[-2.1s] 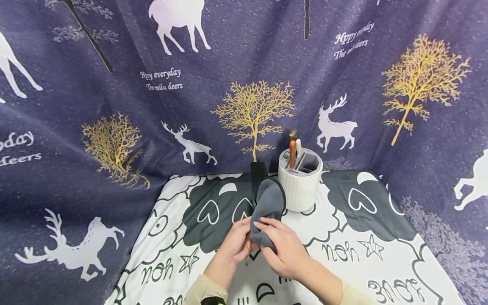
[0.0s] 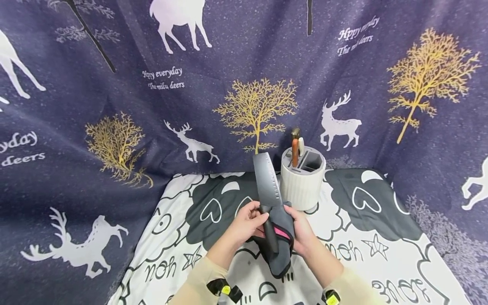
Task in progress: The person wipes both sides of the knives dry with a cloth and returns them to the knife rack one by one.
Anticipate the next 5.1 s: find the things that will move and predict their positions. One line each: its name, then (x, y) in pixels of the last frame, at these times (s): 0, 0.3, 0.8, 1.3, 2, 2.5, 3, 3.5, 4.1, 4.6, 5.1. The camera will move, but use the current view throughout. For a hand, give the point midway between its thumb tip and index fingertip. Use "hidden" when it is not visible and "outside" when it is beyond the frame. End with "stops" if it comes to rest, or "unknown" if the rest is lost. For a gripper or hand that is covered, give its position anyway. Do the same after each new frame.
black cleaver knife: (268, 197) (268, 198) (269, 201) (266, 198) (263, 200) (270, 207) (268, 204) (265, 198) (250, 178) (247, 185) (244, 179)
dark gray cloth: (280, 240) (277, 242) (277, 247) (278, 255) (278, 265) (283, 258) (280, 256) (277, 263) (312, 249) (359, 228) (393, 212)
left hand: (267, 214) (265, 215) (263, 220) (262, 215) (262, 215) (267, 222) (266, 220) (264, 213) (247, 194) (242, 197) (233, 191)
right hand: (280, 208) (278, 213) (278, 217) (275, 224) (277, 233) (278, 223) (276, 221) (277, 228) (321, 222) unknown

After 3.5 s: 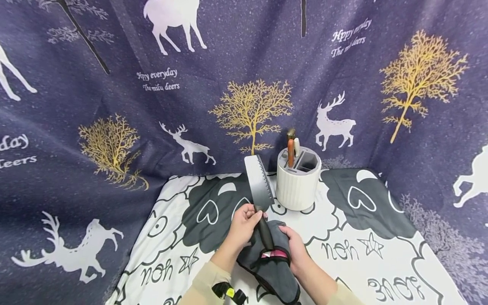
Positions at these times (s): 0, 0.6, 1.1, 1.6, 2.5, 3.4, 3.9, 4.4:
black cleaver knife: (262, 199) (246, 179) (244, 186) (240, 180) (238, 144) (274, 124) (288, 127) (293, 136)
dark gray cloth: (273, 263) (308, 248) (354, 226) (387, 210) (369, 227) (373, 211) stops
left hand: (261, 213) (244, 195) (238, 198) (230, 192) (225, 153) (258, 122) (277, 112) (291, 115)
right hand: (274, 228) (317, 222) unknown

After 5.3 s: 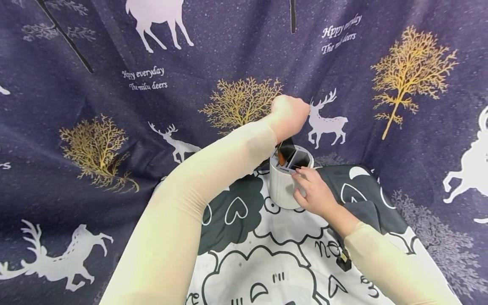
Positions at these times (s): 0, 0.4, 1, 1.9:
black cleaver knife: (287, 147) (290, 155) (289, 161) hidden
left hand: (295, 120) (299, 131) (301, 142) unknown

